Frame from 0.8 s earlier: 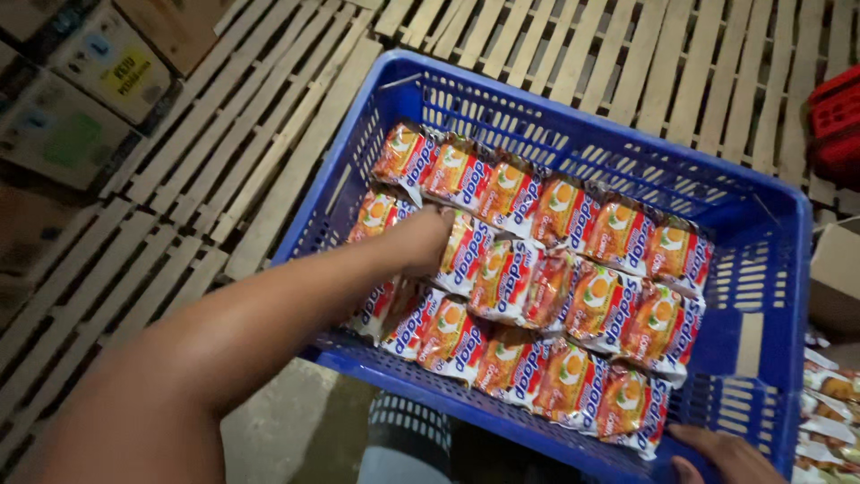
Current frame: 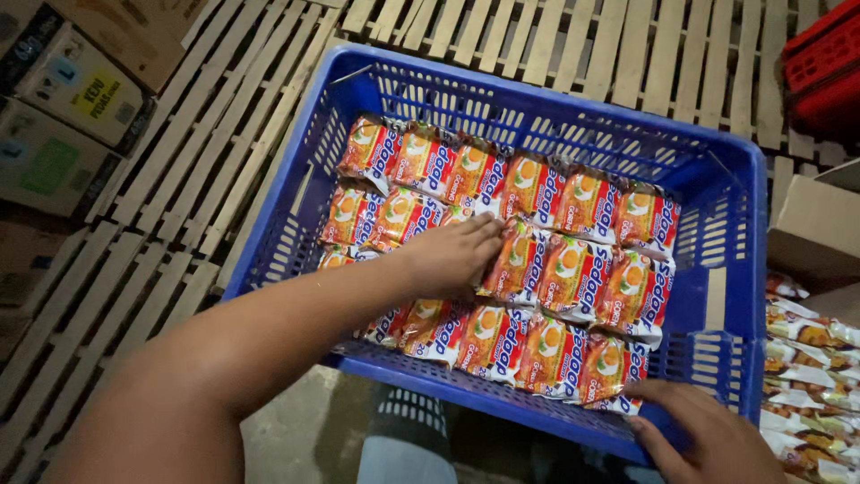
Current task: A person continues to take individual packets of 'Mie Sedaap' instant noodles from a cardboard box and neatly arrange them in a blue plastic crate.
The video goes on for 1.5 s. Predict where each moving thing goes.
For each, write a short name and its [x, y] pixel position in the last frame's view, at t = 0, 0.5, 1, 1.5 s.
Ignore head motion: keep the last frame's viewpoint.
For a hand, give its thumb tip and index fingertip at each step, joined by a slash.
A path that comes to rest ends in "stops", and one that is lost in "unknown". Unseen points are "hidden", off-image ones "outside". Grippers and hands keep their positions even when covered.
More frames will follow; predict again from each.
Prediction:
left hand: [473, 296]/[512, 244] [440, 284]/[473, 239] [445, 297]/[479, 246] [543, 418]/[506, 399]
right hand: [635, 430]/[628, 392] [501, 312]/[497, 264] [518, 313]/[507, 261] [687, 479]/[682, 429]

